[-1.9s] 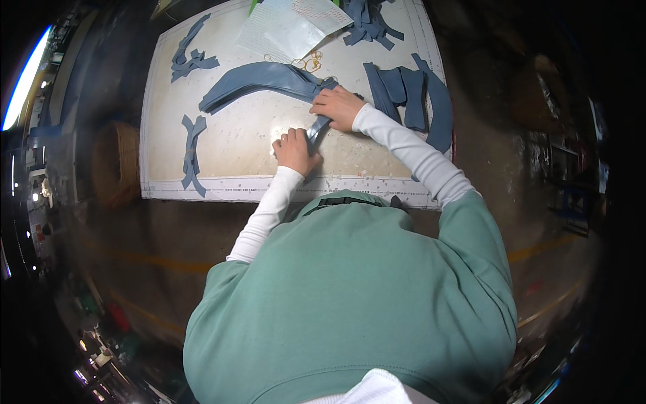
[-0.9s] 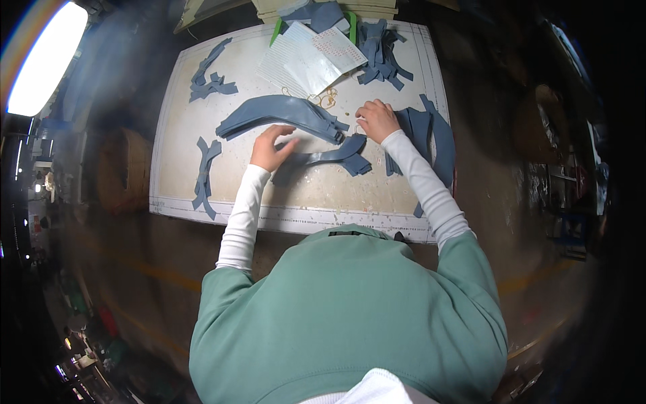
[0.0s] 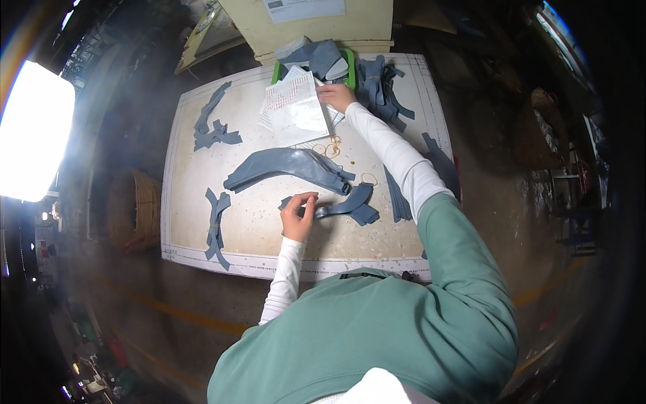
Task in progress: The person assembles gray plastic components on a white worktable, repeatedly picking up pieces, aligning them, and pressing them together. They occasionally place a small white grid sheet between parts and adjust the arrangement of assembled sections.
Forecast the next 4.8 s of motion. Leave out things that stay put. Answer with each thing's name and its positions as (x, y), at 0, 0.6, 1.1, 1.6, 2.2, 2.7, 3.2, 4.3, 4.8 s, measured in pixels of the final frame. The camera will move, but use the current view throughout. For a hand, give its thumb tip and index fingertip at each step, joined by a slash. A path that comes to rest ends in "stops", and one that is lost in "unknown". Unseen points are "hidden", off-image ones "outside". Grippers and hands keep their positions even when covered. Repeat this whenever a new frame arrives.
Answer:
blue-white grid sticker sheet: (295, 97) (316, 72) (305, 104) (314, 86) (309, 241) (328, 252) stops
glossy white sheet with red stickers: (297, 109) (273, 117) (273, 117) (273, 117) (273, 117) (273, 117) (273, 117) hidden hidden
left hand: (309, 198)/(312, 195) (304, 208)/(308, 204) (304, 212)/(308, 209) (251, 202)/(254, 195) (295, 226)/(296, 217) (322, 230)/(326, 224) (329, 213)/(326, 198) (335, 225)/(334, 219) (335, 227)/(333, 218)
right hand: (317, 97)/(317, 89) (345, 69)/(346, 67) (333, 88)/(333, 86) (338, 73)/(338, 66) (371, 172)/(364, 169) (361, 164)/(358, 158) (355, 184)/(358, 174) (349, 220)/(350, 207) (345, 222)/(347, 217)

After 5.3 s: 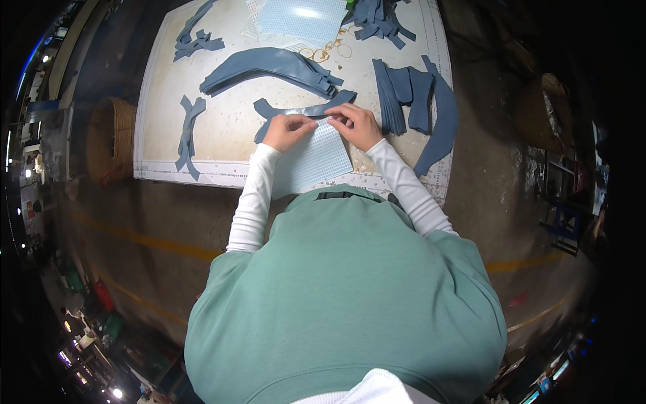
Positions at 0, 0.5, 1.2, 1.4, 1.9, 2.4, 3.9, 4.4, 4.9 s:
stack of gray forked pieces: (307, 111) (307, 111) (307, 111) (307, 111) (307, 111) (307, 111) (332, 111) stops
left hand: (313, 129)/(311, 127) (314, 131)/(311, 130) (318, 131)/(315, 130) (318, 131)/(316, 131) (318, 134)/(316, 129) (313, 138)/(314, 124) (333, 121)/(336, 107) (333, 122)/(336, 106) (334, 119)/(336, 99)
right hand: (330, 122)/(332, 117) (335, 124)/(336, 119) (332, 125)/(325, 106) (328, 128)/(319, 106) (324, 129)/(308, 109) (331, 116)/(327, 92) (347, 118)/(351, 117) (350, 121)/(353, 116) (343, 110)/(346, 109)

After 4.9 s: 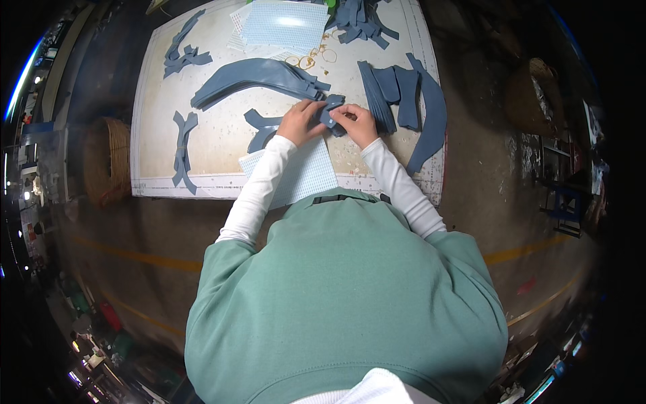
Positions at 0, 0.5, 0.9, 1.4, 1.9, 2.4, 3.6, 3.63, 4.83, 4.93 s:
right hand: (333, 115)/(335, 114) (339, 124)/(341, 113) (346, 114)/(344, 103) (335, 101)/(322, 88) (333, 120)/(339, 113) (333, 102)/(334, 96) (345, 108)/(345, 100) (345, 103)/(344, 96) (332, 99)/(335, 93) (330, 95)/(333, 87)

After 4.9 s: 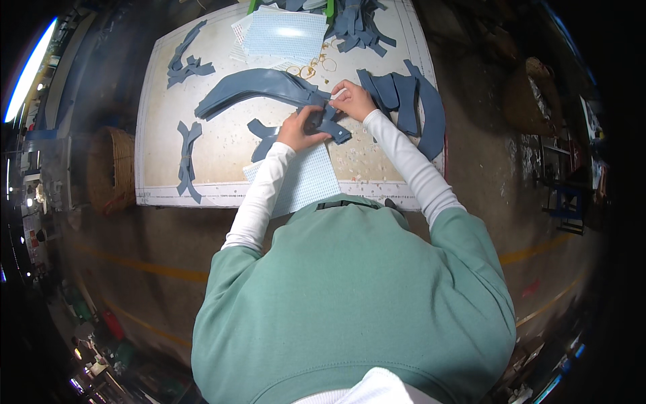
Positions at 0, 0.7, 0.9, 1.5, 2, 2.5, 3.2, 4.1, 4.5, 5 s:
stack of gray forked pieces: (319, 124) (322, 125) (323, 126) (318, 122) (323, 126) (320, 127) (318, 124) (317, 122) (315, 119) (296, 130)
left hand: (328, 138)/(319, 110) (317, 117)/(312, 97) (318, 117)/(313, 97) (321, 118)/(312, 96) (319, 120)/(322, 111) (325, 138)/(323, 119) (327, 137)/(323, 117) (322, 126)/(318, 110) (320, 123)/(311, 97) (317, 124)/(305, 94)
right hand: (331, 104)/(334, 96) (344, 125)/(343, 110) (339, 119)/(340, 107) (329, 109)/(327, 94) (341, 137)/(344, 111) (349, 133)/(345, 113) (337, 112)/(300, 88) (347, 112)/(345, 100) (337, 102)/(327, 111) (315, 116)/(319, 109)

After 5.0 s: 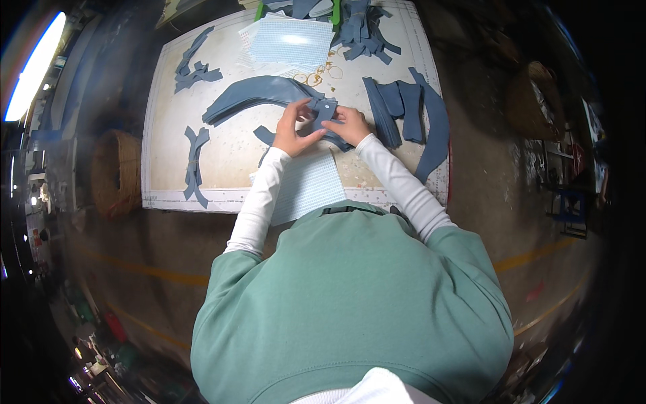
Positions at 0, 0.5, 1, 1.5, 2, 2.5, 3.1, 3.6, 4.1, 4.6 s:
small stack of gray forked pieces with stickers: (319, 111) (244, 125) (234, 151) (237, 145) (231, 152) stops
blue-white grid sticker sheet: (306, 185) (306, 185) (306, 185) (306, 185) (321, 180) (322, 182) stops
left hand: (323, 131)/(312, 102) (232, 150)/(228, 135) (229, 169)/(221, 160) (242, 155)/(229, 140) (311, 155)/(308, 152) (316, 156)/(313, 155) (321, 157)/(318, 158) (321, 158)/(319, 158) (320, 158)/(320, 160) (327, 163)/(326, 159)
right hand: (321, 123)/(325, 117) (258, 111)/(258, 102) (271, 116)/(267, 111) (323, 157)/(319, 149) (329, 148)/(331, 143) (334, 146)/(333, 141) (336, 148)/(334, 141) (337, 149)/(333, 133) (334, 155)/(322, 136) (335, 154)/(328, 127)

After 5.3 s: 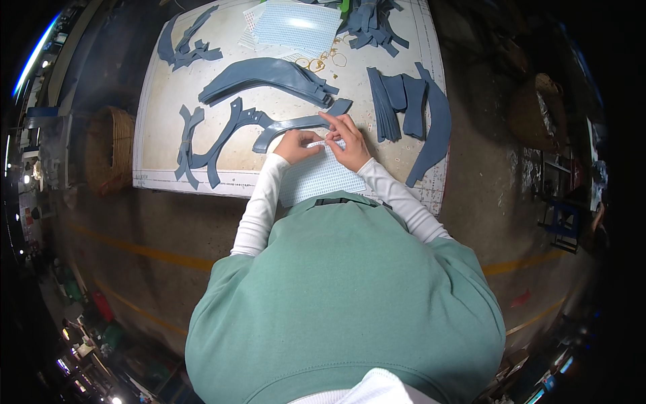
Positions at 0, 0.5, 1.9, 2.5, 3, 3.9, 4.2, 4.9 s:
stack of gray forked pieces: (303, 121) (303, 121) (303, 121) (327, 122) (325, 123) (324, 121) stops
blue-white grid sticker sheet: (319, 173) (320, 172) (305, 168) stops
left hand: (319, 150)/(317, 146) (323, 151)/(320, 147) (302, 148)/(300, 141) (329, 130)/(333, 115) (328, 130)/(331, 116) (327, 129)/(327, 116) (323, 124)/(327, 110) (327, 122)/(327, 114)
right hand: (330, 142)/(321, 114) (332, 139)/(333, 107) (342, 129)/(343, 105) (344, 131)/(349, 131) (346, 132)/(350, 131) (343, 108)/(341, 106) (349, 98)/(347, 94) (344, 130)/(345, 120)

